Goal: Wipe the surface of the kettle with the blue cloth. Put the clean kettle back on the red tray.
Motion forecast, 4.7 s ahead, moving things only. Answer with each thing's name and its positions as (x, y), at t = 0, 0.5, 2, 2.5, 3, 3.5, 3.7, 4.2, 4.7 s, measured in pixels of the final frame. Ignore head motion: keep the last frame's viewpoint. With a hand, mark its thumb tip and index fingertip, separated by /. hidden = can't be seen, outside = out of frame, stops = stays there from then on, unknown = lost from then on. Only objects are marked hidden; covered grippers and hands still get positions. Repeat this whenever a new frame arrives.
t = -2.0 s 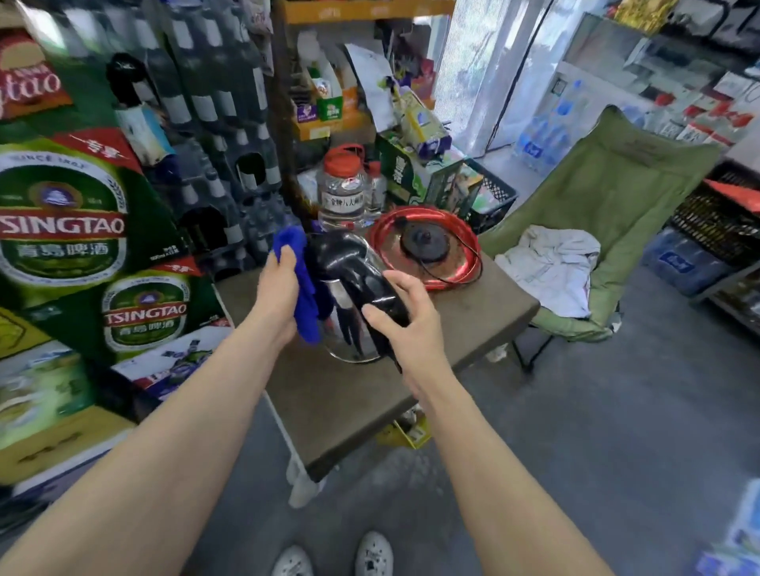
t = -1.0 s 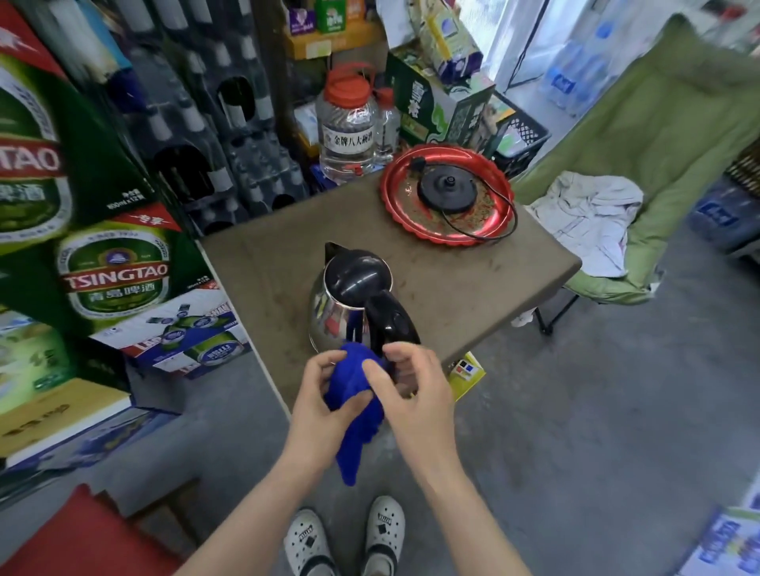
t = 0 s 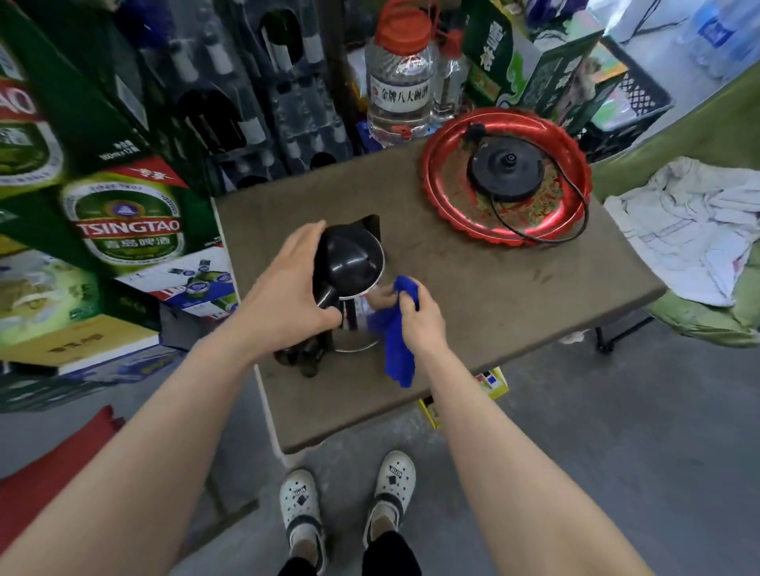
steel electric kettle with black handle: (347, 287) (348, 283) (356, 263) (547, 128) (552, 96) (558, 95) (552, 93) (549, 97) (561, 89)
blue cloth: (400, 333) (399, 336) (404, 350) stops
left hand: (339, 311)/(324, 223) (357, 305)/(325, 225) (295, 295)/(278, 268) (485, 135)/(478, 109) (502, 98)/(492, 72) (508, 104)/(497, 81) (498, 105)/(486, 78) (489, 116)/(489, 76) (504, 103)/(500, 64)
right hand: (403, 294)/(402, 277) (402, 300)/(397, 291) (423, 263)/(401, 221) (603, 145)/(587, 120) (593, 113)/(583, 74) (601, 117)/(583, 75) (592, 109)/(581, 61) (594, 128)/(574, 107) (608, 120)/(584, 88)

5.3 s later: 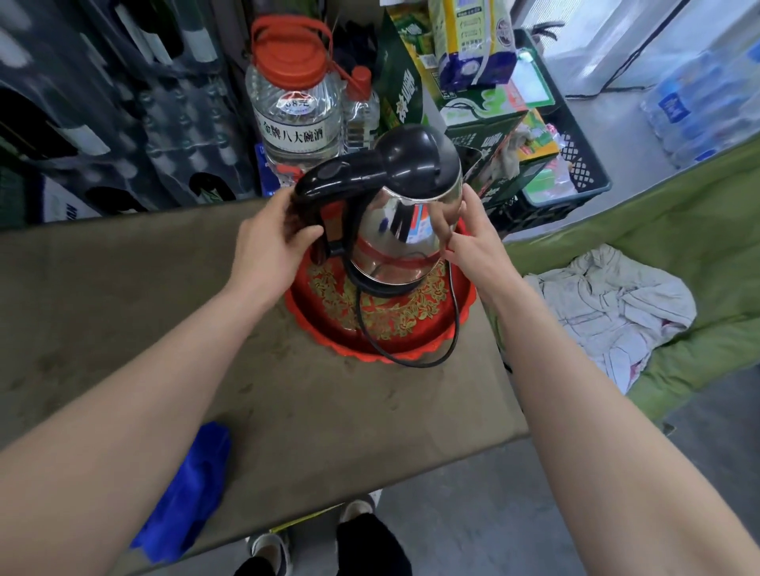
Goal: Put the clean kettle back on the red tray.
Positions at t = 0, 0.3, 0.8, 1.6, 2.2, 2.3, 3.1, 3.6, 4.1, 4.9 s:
steel electric kettle with black handle: (399, 208) (396, 200) (411, 216) (411, 197) (404, 212) (405, 216) (414, 203) (410, 200) (394, 215) (404, 195)
left hand: (322, 229)/(308, 190) (327, 236)/(302, 200) (340, 258)/(318, 221) (346, 238)/(326, 197) (328, 257)/(309, 216) (328, 258)/(310, 219) (344, 213)/(325, 158) (338, 197)/(331, 155) (310, 224)/(298, 183) (333, 210)/(327, 162)
right hand: (449, 247)/(441, 190) (439, 233)/(431, 184) (462, 264)/(449, 221) (459, 237)/(446, 190) (451, 261)/(446, 218) (456, 263)/(445, 206) (481, 183)/(472, 167) (472, 173)/(461, 158) (452, 190)/(442, 169) (459, 201)/(442, 215)

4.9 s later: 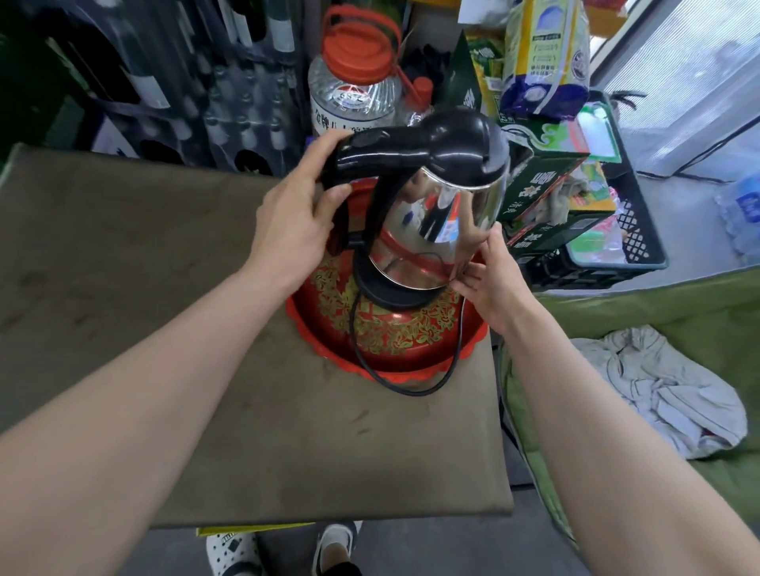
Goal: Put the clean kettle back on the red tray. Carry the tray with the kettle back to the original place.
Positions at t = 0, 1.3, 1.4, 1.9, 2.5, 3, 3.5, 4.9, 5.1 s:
steel electric kettle with black handle: (431, 200) (429, 205) (426, 205) (423, 213) (440, 207) (414, 214) (407, 219) (72, 281) outside
round red tray: (387, 291) (387, 291) (387, 291) (387, 291) (387, 291) (387, 291) (397, 290) (9, 505) outside
left hand: (344, 185)/(349, 131) (335, 177)/(333, 140) (334, 176)/(331, 141) (328, 232)/(311, 163) (353, 224)/(344, 175) (332, 235)/(313, 194) (326, 260)/(301, 219) outside outside
right hand: (490, 221)/(469, 237) (507, 185)/(496, 178) (503, 185)/(492, 178) (497, 193)/(488, 180) (523, 186)/(515, 176) (486, 204)/(478, 189) (490, 239)/(483, 235) (288, 358)/(281, 315) (44, 439)/(25, 383)

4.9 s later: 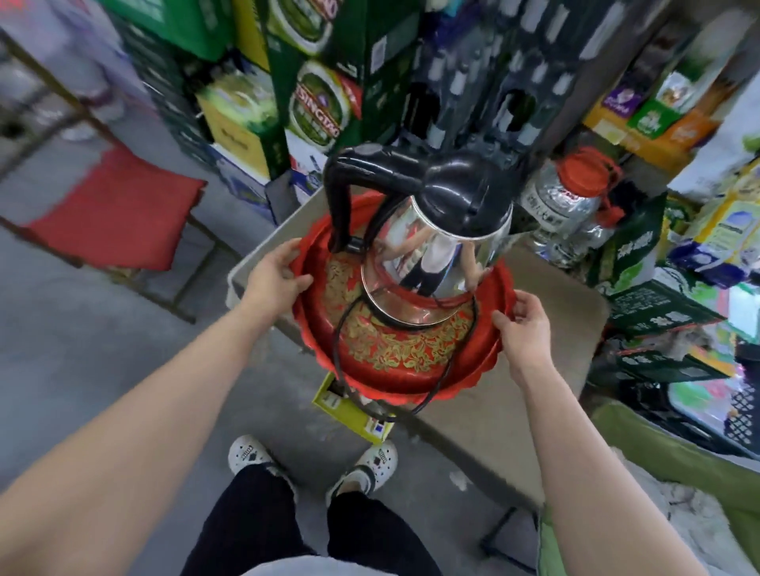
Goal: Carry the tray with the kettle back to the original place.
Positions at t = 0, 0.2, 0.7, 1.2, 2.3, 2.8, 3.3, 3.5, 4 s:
steel electric kettle with black handle: (433, 235) (327, 213) outside outside outside outside outside outside outside
round red tray: (403, 303) (295, 290) outside outside outside outside outside outside outside
left hand: (308, 282)/(300, 241) (192, 279)/(184, 237) outside outside outside outside outside outside outside
right hand: (493, 318)/(502, 297) (405, 289)/(410, 265) (130, 173)/(132, 142) outside outside outside outside outside outside

